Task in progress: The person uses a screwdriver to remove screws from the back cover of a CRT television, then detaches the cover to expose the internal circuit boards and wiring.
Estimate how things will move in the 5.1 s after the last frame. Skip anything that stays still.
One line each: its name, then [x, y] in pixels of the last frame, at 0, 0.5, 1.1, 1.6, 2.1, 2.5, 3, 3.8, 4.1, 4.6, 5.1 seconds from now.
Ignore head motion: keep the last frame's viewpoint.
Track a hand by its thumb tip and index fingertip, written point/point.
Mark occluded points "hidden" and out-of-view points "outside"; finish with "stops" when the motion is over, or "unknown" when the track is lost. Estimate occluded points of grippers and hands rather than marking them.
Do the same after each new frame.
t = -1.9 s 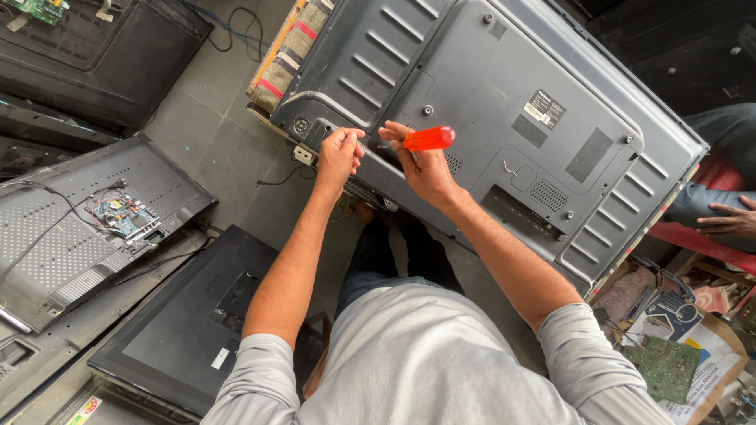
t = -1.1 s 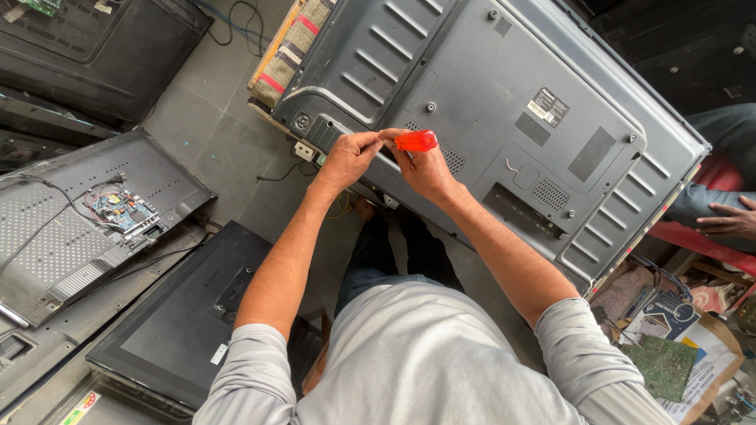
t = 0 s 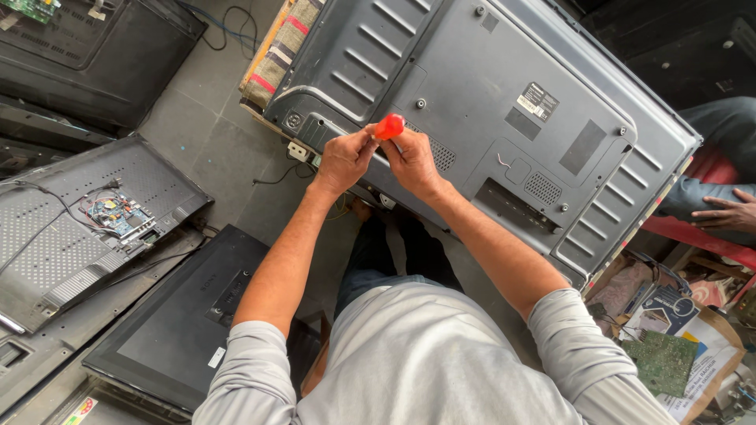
orange-handled screwdriver: [384, 130] [389, 129] [393, 133] [421, 133] [500, 195] [647, 276] [601, 217] [613, 215] stops
dark grey vented TV back cover: [503, 123] [503, 123] [503, 123] [503, 123] [503, 123] [503, 123] [503, 123] [502, 129] [510, 129] [500, 99] [547, 121]
left hand: [379, 139]/[374, 135] [374, 144]/[371, 129] [348, 131]/[358, 134] [351, 129]/[364, 132] [416, 168]/[422, 172] [447, 187]/[455, 186] [357, 84]/[359, 98] [371, 86]/[358, 99] [375, 84]/[363, 96] [350, 30]/[345, 56] [314, 2]/[324, 30]
right hand: [376, 138]/[370, 128] [384, 140]/[380, 133] [387, 140]/[382, 133] [407, 137]/[400, 131] [467, 191]/[470, 182] [602, 262]/[594, 258] [579, 221]/[586, 227] [547, 210]/[552, 213] [569, 208]/[568, 218] [576, 186]/[577, 190] [677, 210]/[672, 217]

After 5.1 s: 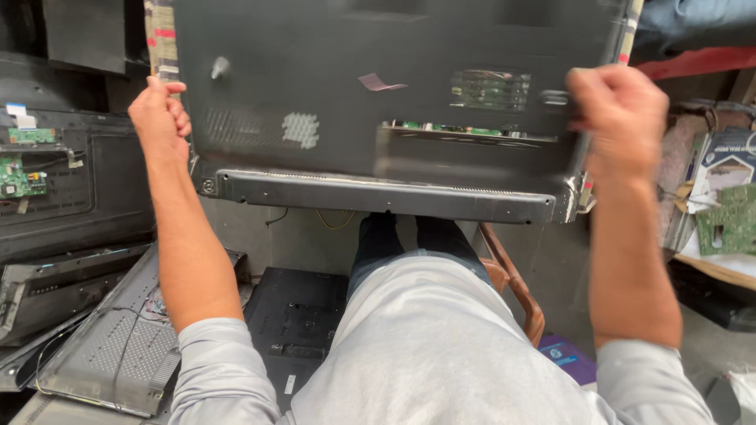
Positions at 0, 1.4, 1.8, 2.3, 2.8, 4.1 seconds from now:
left hand: [156, 77]/[183, 92] [308, 147]/[315, 132] [291, 108]/[298, 102] [301, 105]/[304, 100] [261, 172]/[252, 162] [339, 280]/[324, 274]
right hand: [580, 79]/[583, 88] outside [566, 111]/[581, 112] [558, 114]/[567, 118] [567, 109]/[575, 117] [582, 120]/[598, 121]

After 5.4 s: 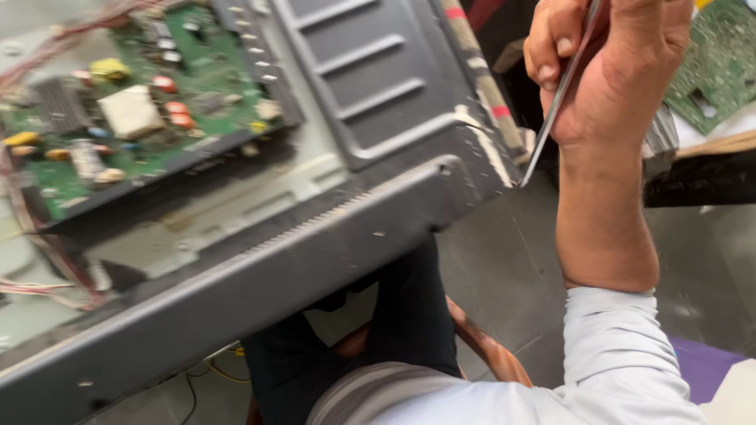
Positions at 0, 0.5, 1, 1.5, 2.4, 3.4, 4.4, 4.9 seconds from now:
orange-handled screwdriver: [588, 29] [698, 198] [529, 248] [504, 219] [525, 220] [502, 181] [505, 179] [509, 185]
right hand: outside/[592, 23] outside/[649, 138] [567, 195]/[630, 132] [582, 160]/[580, 114] [695, 156]/[535, 160] [466, 205]/[458, 183] [466, 194]/[462, 176] [472, 200]/[468, 178]

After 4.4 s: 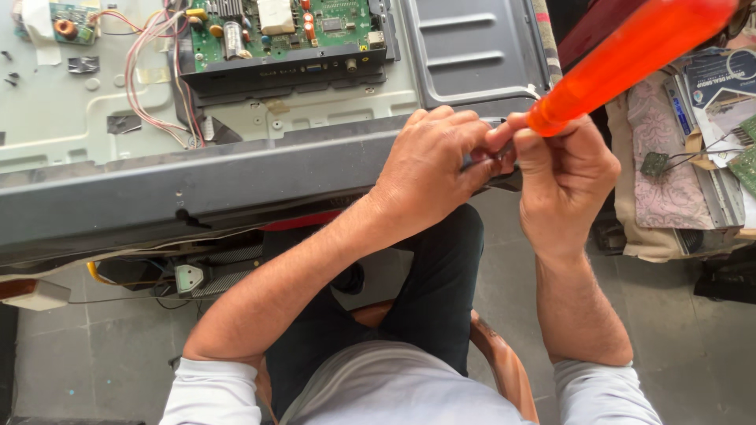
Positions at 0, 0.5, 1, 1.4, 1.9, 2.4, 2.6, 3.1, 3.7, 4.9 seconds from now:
orange-handled screwdriver: [561, 106] [567, 113] [630, 78] [523, 131] [306, 138] outside outside outside outside outside
left hand: [499, 164]/[485, 157] [498, 166]/[486, 163] [495, 183]/[501, 149] [483, 188]/[486, 166] [266, 270]/[285, 254] outside outside outside outside outside
right hand: [521, 130]/[521, 120] [526, 136]/[526, 122] [601, 105]/[580, 87] [540, 78]/[521, 68] [291, 138]/[289, 121] outside outside outside outside outside

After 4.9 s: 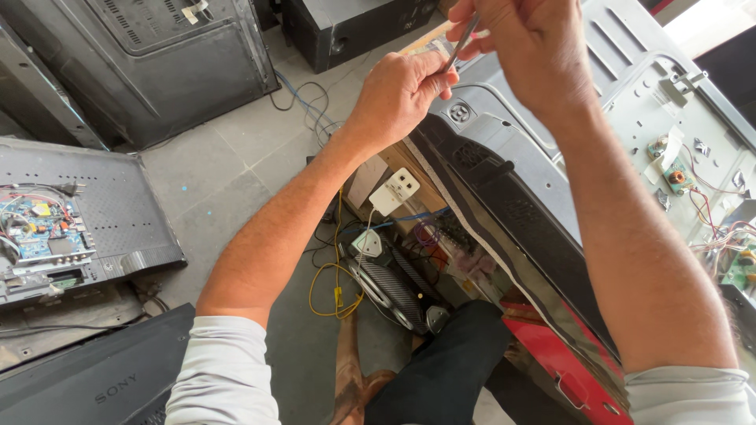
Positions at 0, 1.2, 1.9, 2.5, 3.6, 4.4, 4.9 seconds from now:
orange-handled screwdriver: [469, 31] [473, 29] [483, 18] [488, 19] [484, 22] [481, 20] [527, 37]
left hand: [453, 75]/[454, 77] [463, 84]/[438, 83] [452, 87]/[444, 84] [448, 93]/[434, 90] [449, 88]/[440, 84] [436, 90]/[436, 73] [446, 102]/[454, 95]
right hand: outside/[464, 11] outside [461, 36]/[453, 32] [459, 33]/[455, 28] [458, 33]/[456, 42] [459, 33]/[450, 27] [551, 2]/[524, 12]

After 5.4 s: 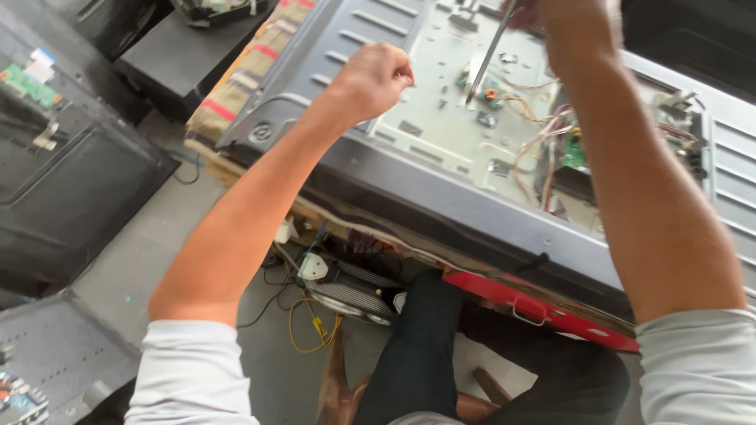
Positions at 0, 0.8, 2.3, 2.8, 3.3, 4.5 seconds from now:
orange-handled screwdriver: [506, 21] [424, 19] [414, 40] [414, 40] [414, 40] hidden
long dark grey TV speaker cover strip: [537, 236] [537, 236] [527, 246] [522, 247] [502, 249] [556, 247]
left hand: [410, 80]/[410, 82] [409, 119]/[396, 97] [393, 229]/[384, 159] [326, 213]/[335, 137] [305, 213]/[308, 146] [642, 343]/[657, 289]
right hand: outside [408, 46]/[427, 34] [651, 349]/[697, 289] [649, 348]/[700, 289] [656, 353]/[706, 294] [682, 369]/[744, 319]

